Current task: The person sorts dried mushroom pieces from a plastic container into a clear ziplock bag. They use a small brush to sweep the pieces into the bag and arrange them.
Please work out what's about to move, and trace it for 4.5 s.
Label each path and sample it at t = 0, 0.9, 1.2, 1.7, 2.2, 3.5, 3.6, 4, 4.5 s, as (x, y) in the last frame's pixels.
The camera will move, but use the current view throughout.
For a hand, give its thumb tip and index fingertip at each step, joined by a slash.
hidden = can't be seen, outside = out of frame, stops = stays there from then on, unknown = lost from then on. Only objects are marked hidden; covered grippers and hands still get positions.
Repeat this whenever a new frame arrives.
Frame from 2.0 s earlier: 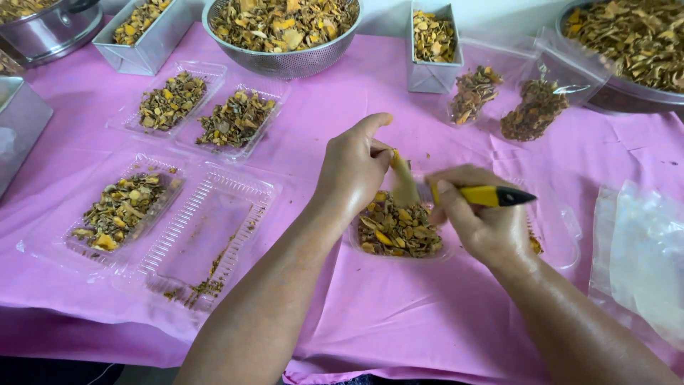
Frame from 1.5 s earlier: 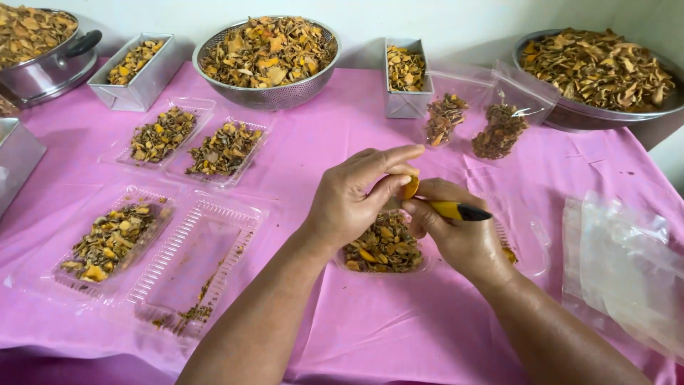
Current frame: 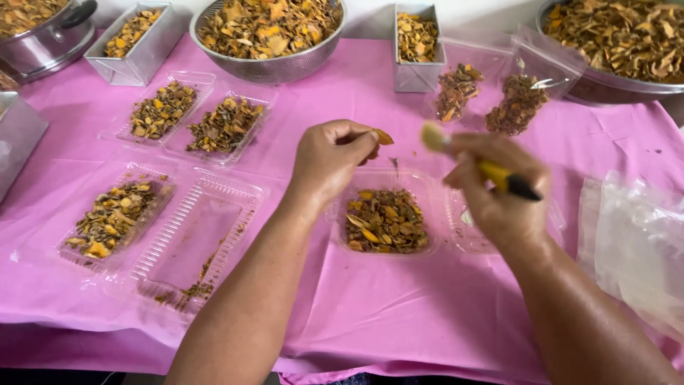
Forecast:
yellow-handled brush with black tip: (486, 167) (524, 140) (516, 143) (517, 146) (495, 155) (466, 167) (459, 171) (461, 171) (486, 164)
rounded orange dried mushroom slice: (383, 137) (510, 238) stops
slender tan dried mushroom slice: hidden hidden hidden hidden hidden (395, 144) (409, 146) (430, 149) (417, 147)
left hand: (375, 140)/(383, 138) (363, 216)/(382, 223) (378, 229)/(377, 226) (394, 212)/(388, 217) (381, 180)/(404, 162) (387, 148)/(391, 103) (402, 153)/(413, 104) (427, 169)/(431, 124) (411, 159)/(416, 155)
right hand: (464, 152)/(452, 143) (510, 132)/(494, 124) (502, 135)/(486, 129) (503, 136)/(487, 131) (477, 143)/(464, 141) (453, 156)/(444, 148) (433, 161)/(425, 149) (436, 157)/(439, 146) (467, 153)/(465, 145)

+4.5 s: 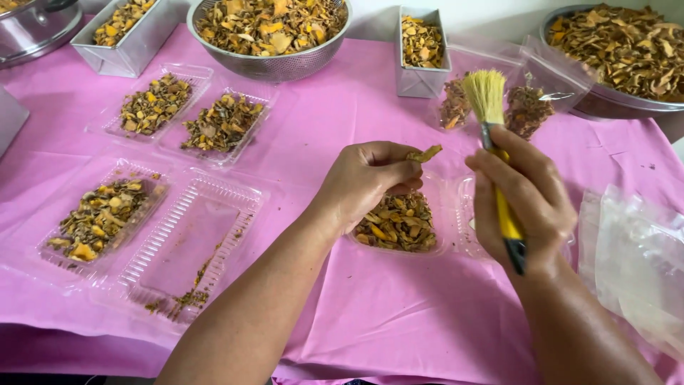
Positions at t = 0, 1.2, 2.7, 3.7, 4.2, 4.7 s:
yellow-handled brush with black tip: (500, 176) (574, 145) (474, 187) (483, 177) (463, 181) (502, 198)
slender tan dried mushroom slice: (425, 154) (409, 174) (394, 173) (423, 163) (433, 165) (418, 167)
left hand: (419, 166)/(424, 162) (406, 187)/(407, 182) (395, 169)/(398, 163) (414, 165)/(424, 154) (428, 171)/(434, 162) (409, 166)/(405, 152)
right hand: (480, 163)/(480, 156) (559, 140)/(538, 130) (454, 182)/(449, 180) (463, 170)/(457, 155) (448, 176)/(434, 176) (494, 189)/(471, 189)

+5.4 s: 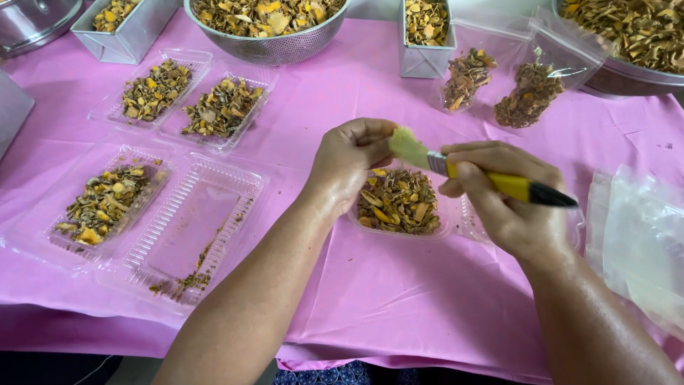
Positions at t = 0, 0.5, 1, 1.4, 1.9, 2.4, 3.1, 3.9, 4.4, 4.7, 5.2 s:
yellow-handled brush with black tip: (481, 176) (577, 130) (553, 140) (522, 153) (500, 163) (467, 188) (468, 163) (468, 168) (540, 138) (573, 124) (548, 130)
slender tan dried mushroom slice: (451, 158) (475, 166) (485, 221) stops
narrow orange dried mushroom piece: hidden hidden hidden hidden (404, 144) (406, 140) (438, 157) (394, 128) (411, 132) (478, 171) hidden
left hand: (395, 142)/(398, 130) (471, 177)/(480, 167) (421, 211)/(407, 207) (387, 209)/(400, 216) (410, 148)/(407, 147) (403, 149)/(407, 140) (434, 157)/(444, 155) (397, 131)/(400, 116) (399, 131)/(395, 91) (472, 167)/(481, 161) (407, 176)/(423, 181)
right hand: (460, 168)/(449, 163) (568, 107)/(551, 114) (542, 117)/(535, 127) (508, 131)/(499, 140) (476, 137)/(466, 146) (431, 166)/(434, 192) (436, 161)/(441, 148) (446, 167)/(444, 152) (527, 125)/(525, 120) (560, 110)/(554, 104) (536, 120)/(532, 112)

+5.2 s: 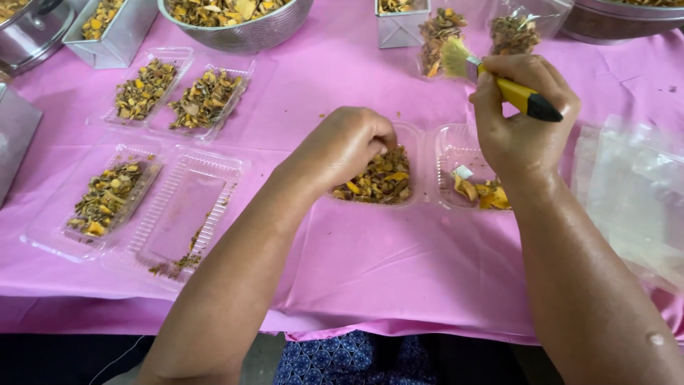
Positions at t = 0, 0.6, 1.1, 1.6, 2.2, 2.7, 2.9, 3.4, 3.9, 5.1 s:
yellow-handled brush with black tip: (502, 84) (469, 106) (477, 117) (459, 134) (446, 140) (445, 138) (449, 142) (440, 139) (464, 139) (527, 94)
small orange dried mushroom piece: hidden hidden hidden (363, 143) (368, 137) (390, 114) (404, 135) (399, 127) (377, 114) hidden
left hand: (379, 147)/(394, 151) (363, 162)/(390, 161) (356, 136)/(373, 138) (351, 137)/(363, 142) (364, 134)/(367, 138) (380, 115)/(384, 111) (400, 137)/(400, 128) (394, 135)/(404, 124) (372, 116)/(377, 120) (374, 166)/(373, 171)
right hand: (489, 75)/(483, 67) (455, 98)/(449, 90) (453, 113)/(448, 103) (435, 127)/(430, 118) (424, 135)/(420, 121) (420, 137)/(418, 111) (410, 145)/(407, 129) (415, 140)/(416, 116) (447, 128)/(442, 127) (514, 73)/(508, 83)

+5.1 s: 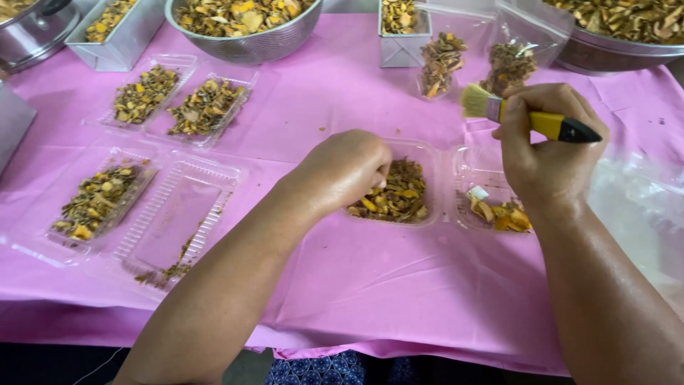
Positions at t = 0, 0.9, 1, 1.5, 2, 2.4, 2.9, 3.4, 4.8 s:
yellow-handled brush with black tip: (531, 118) (493, 145) (491, 146) (489, 144) (477, 138) (489, 130) (488, 140) (437, 156) (449, 169)
long yellow dried mushroom piece: hidden hidden hidden hidden (389, 148) (391, 141) (391, 145) (409, 163) (385, 127)
left hand: (375, 181)/(375, 187) (354, 190)/(366, 199) (353, 187)/(366, 193) (369, 170)/(382, 165) (391, 137)/(393, 128) (388, 133)/(391, 128) (390, 137)/(393, 129) (404, 157)/(419, 146) (384, 118)/(388, 126)
right hand: (519, 97)/(513, 106) (478, 122)/(475, 134) (474, 125)/(471, 135) (472, 127)/(467, 131) (457, 127)/(450, 128) (467, 122)/(468, 115) (463, 130)/(463, 126) (428, 157)/(414, 149) (429, 169)/(421, 157)

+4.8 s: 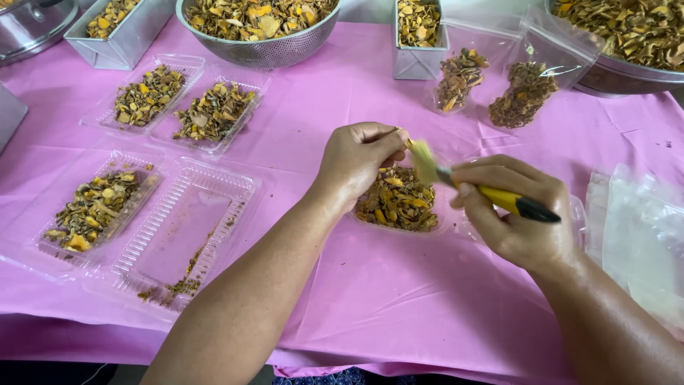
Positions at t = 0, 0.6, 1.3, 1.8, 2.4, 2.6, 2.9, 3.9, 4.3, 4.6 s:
yellow-handled brush with black tip: (483, 190) (497, 183) (563, 144) (551, 149) (524, 161) (524, 159) (520, 163) (485, 201) (501, 175) (511, 173)
flat pale dried mushroom slice: hidden hidden hidden hidden hidden hidden hidden (396, 159) (404, 156) (405, 145)
left hand: (408, 133)/(410, 141) (411, 139)/(415, 138) (525, 199)/(507, 193) (401, 215)/(393, 213) (373, 202)/(377, 183) (365, 208)/(369, 189) (388, 190)/(378, 197) (387, 164)/(404, 152) (387, 162)/(407, 150) (400, 156)/(409, 142)
right hand: (462, 190)/(453, 176) (479, 181)/(467, 169) (553, 128)/(541, 128) (538, 134)/(527, 131) (509, 143)/(499, 141) (509, 143)/(499, 139) (503, 147)/(492, 145) (473, 201)/(458, 193) (486, 170)/(476, 159) (494, 160)/(481, 150)

